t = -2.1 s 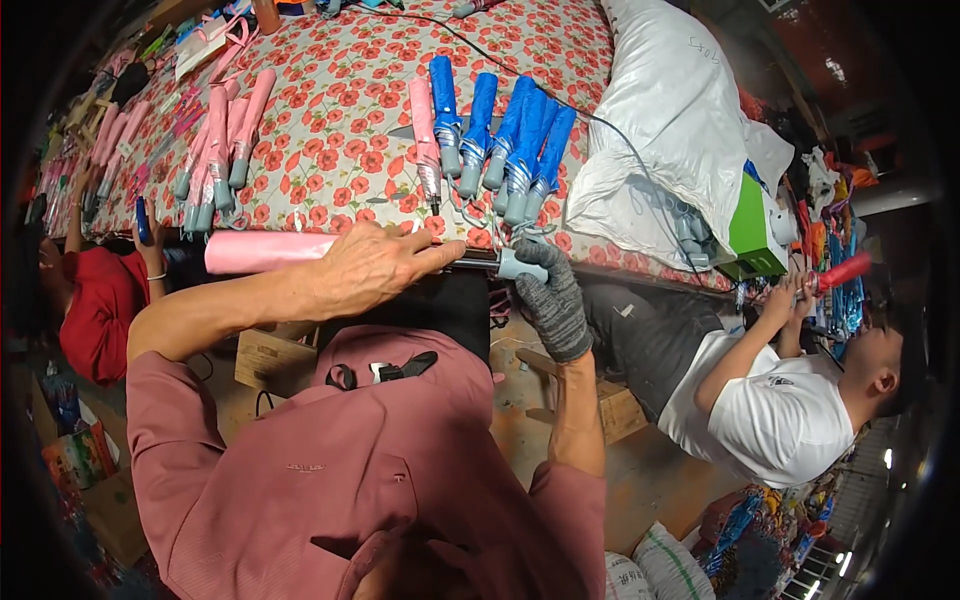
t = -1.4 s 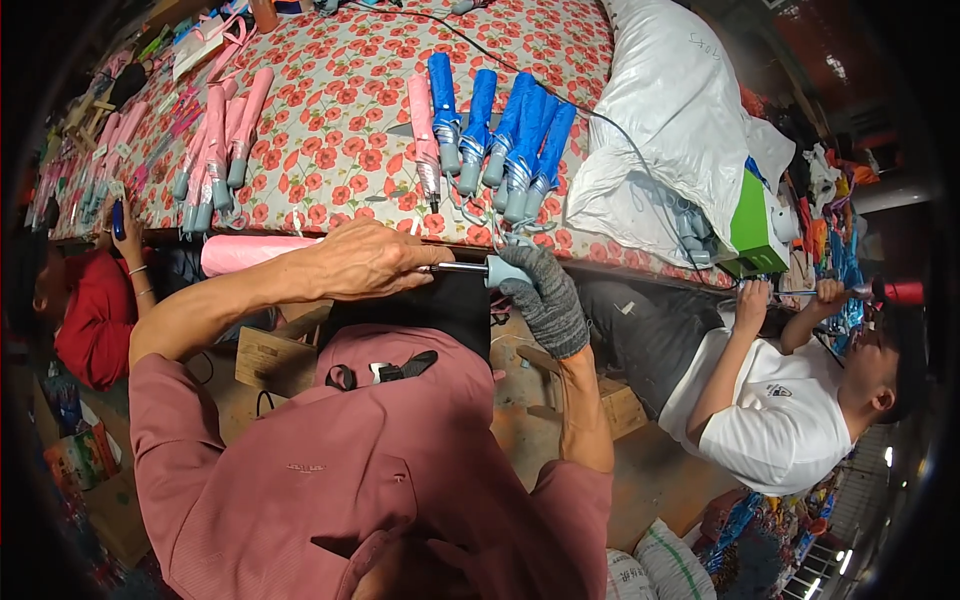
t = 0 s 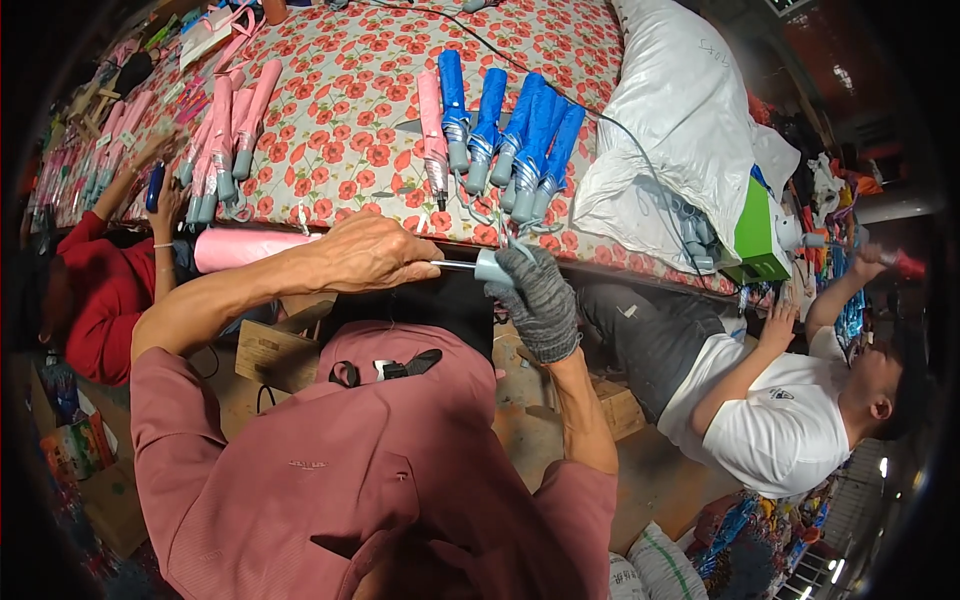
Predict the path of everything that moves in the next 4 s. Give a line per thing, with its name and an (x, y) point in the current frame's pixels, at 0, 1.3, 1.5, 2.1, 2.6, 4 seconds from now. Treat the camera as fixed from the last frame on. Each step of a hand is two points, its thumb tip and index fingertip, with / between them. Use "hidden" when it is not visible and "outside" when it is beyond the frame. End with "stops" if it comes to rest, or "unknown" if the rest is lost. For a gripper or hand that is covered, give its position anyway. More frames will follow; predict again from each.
pink folded umbrella: (293, 249) (289, 251) (277, 249) (262, 250) (274, 260) (303, 304)
grey-blue umbrella handle: (498, 267) (475, 287) (457, 283) (445, 299) (444, 349) (450, 326)
left hand: (430, 274)/(410, 266) (412, 282)/(408, 272) (398, 285)/(391, 274) (405, 312)/(405, 305) (411, 323)/(404, 314) (414, 314)/(402, 309)
right hand: (494, 292)/(501, 251) (473, 296)/(481, 269) (463, 293)/(471, 253) (446, 318)/(454, 266) (434, 341)/(447, 277) (445, 315)/(454, 284)

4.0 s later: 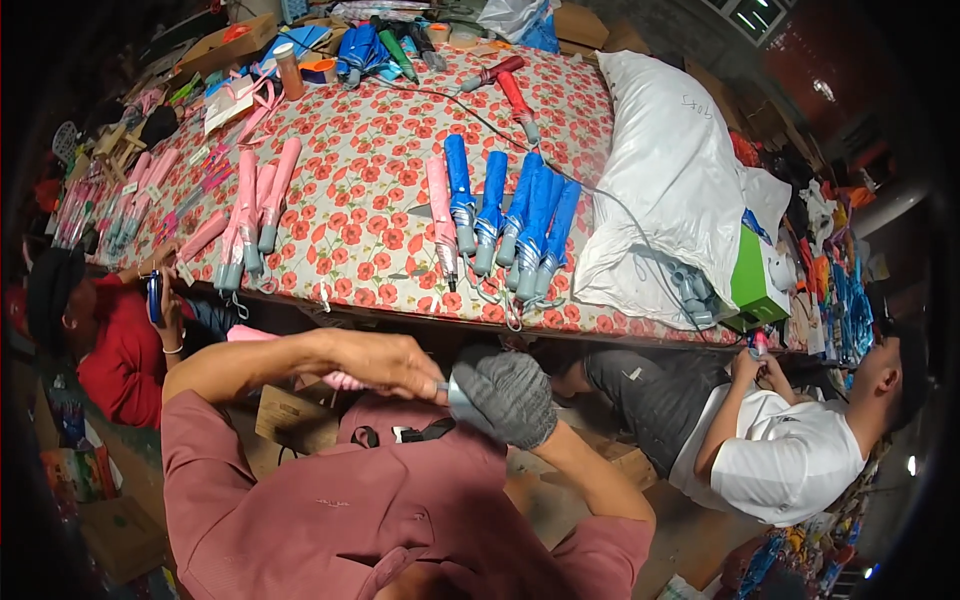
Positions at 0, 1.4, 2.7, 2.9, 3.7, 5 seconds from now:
pink folded umbrella: (330, 375) (323, 324) (330, 283) (329, 294) (304, 231) (314, 189)
grey-blue umbrella handle: (462, 397) (459, 361) (476, 354) (483, 359) (359, 307) (303, 249)
pink folded umbrella: (442, 214) (442, 214) (442, 214) (442, 214) (442, 214) (402, 239)
left hand: (430, 387)/(418, 383) (424, 364)/(424, 346) (419, 325)/(418, 319) (400, 319)/(399, 311) (350, 280)/(360, 273) (430, 274)/(434, 269)
right hand: (457, 388)/(465, 361) (466, 365)/(462, 345) (476, 363)/(478, 346) (477, 359)/(479, 343) (439, 349)/(446, 334) (623, 265)/(635, 267)

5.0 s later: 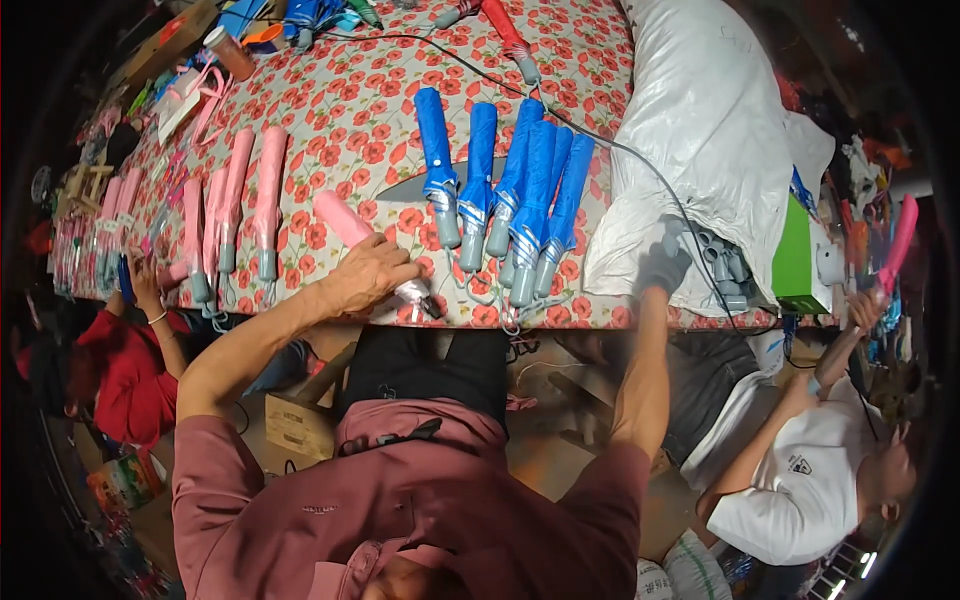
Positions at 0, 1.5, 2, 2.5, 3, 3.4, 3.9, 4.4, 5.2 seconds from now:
pink folded umbrella: (365, 244) (295, 429) (273, 422) (276, 420) (258, 474) (269, 477) (255, 472) (249, 465) (240, 462)
grey-blue umbrella handle: hidden (496, 398) (483, 408) (475, 420) (417, 460) (405, 448) (387, 453) (421, 447) (445, 415)
left hand: (405, 281)/(409, 274) (404, 424)/(419, 407) (414, 423)/(418, 411) (414, 432)/(412, 425) (371, 481)/(375, 476) (364, 475)/(366, 469) (345, 467)/(360, 447) (366, 457)/(375, 446) (379, 448)/(367, 442)
right hand: (646, 241)/(660, 241) (467, 412)/(484, 372) (476, 426)/(479, 384) (486, 434)/(472, 403) (423, 478)/(405, 445) (402, 459)/(393, 435) (383, 464)/(380, 436) (411, 458)/(412, 426) (443, 426)/(436, 394)

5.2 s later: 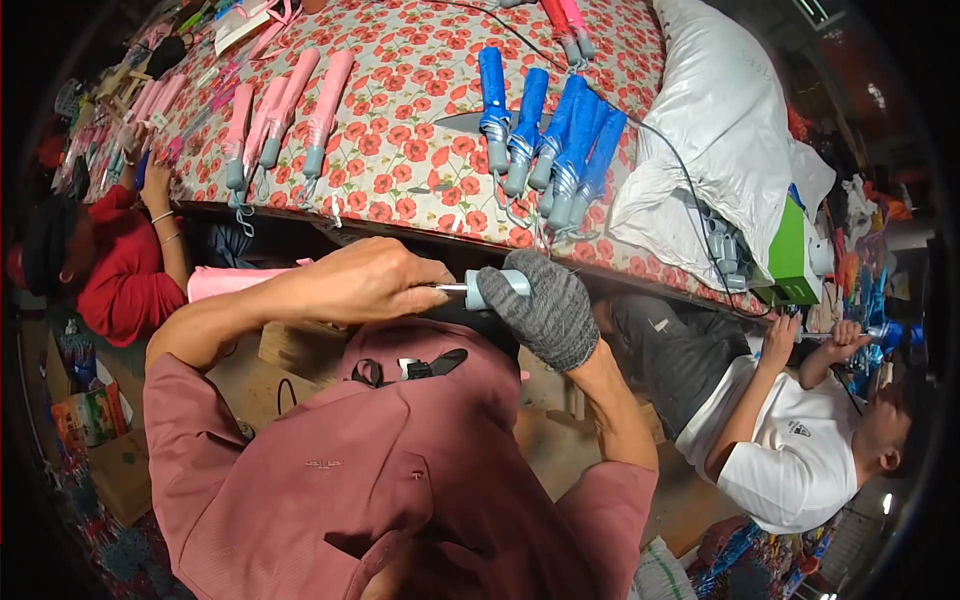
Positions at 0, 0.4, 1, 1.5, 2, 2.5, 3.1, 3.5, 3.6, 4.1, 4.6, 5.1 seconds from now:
pink folded umbrella: (270, 280) (245, 301) (260, 270) (261, 269) (287, 288) (295, 274) (279, 293) (268, 281) (266, 281) (265, 287) (279, 279) (289, 267)
grey-blue umbrella handle: (495, 288) (467, 329) (473, 300) (482, 280) (492, 296) (496, 289) (544, 279) (541, 325) (538, 326) (526, 324) (529, 309) (524, 292)
left hand: (434, 295)/(418, 292) (408, 327)/(402, 323) (406, 303)/(386, 294) (414, 287)/(397, 279) (429, 299)/(411, 291) (440, 299)/(427, 290) (414, 310)/(394, 305) (437, 302)/(423, 306) (445, 302)/(432, 311) (465, 304)/(446, 304) (454, 295)/(443, 293) (450, 283)/(440, 281)
right hand: (489, 302)/(491, 263) (460, 345)/(462, 310) (463, 322)/(464, 285) (472, 301)/(475, 258) (490, 311)/(484, 283) (480, 302)/(492, 272) (552, 279)/(536, 265) (504, 334)/(514, 306) (501, 336)/(511, 309) (514, 327)/(520, 303) (526, 325)/(525, 290) (523, 310)/(520, 269)

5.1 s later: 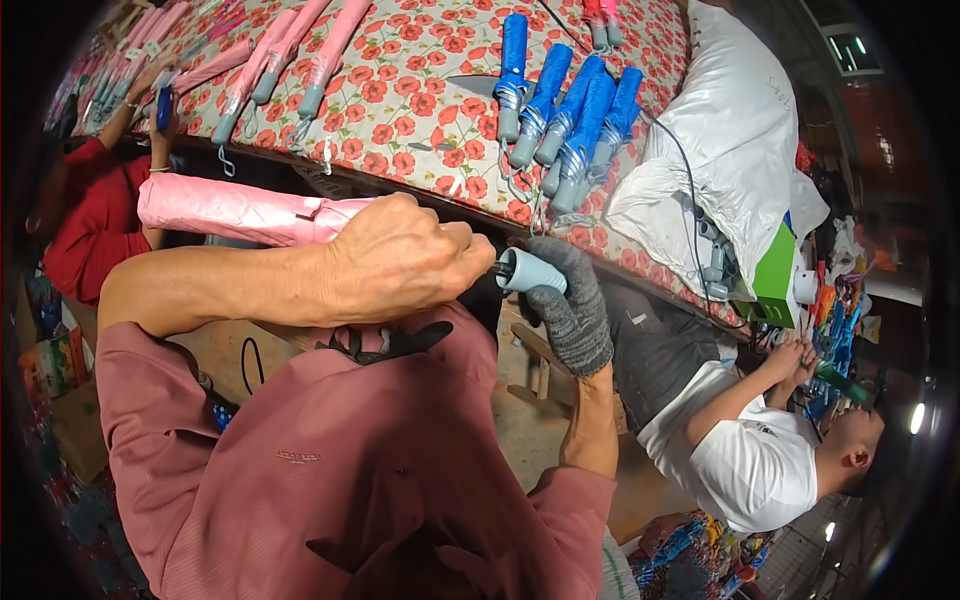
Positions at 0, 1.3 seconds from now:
grey-blue umbrella handle: (530, 273) (492, 267)
left hand: (457, 254)/(448, 251) (431, 252)/(422, 244)
right hand: (526, 292)/(528, 248) (488, 285)/(497, 248)

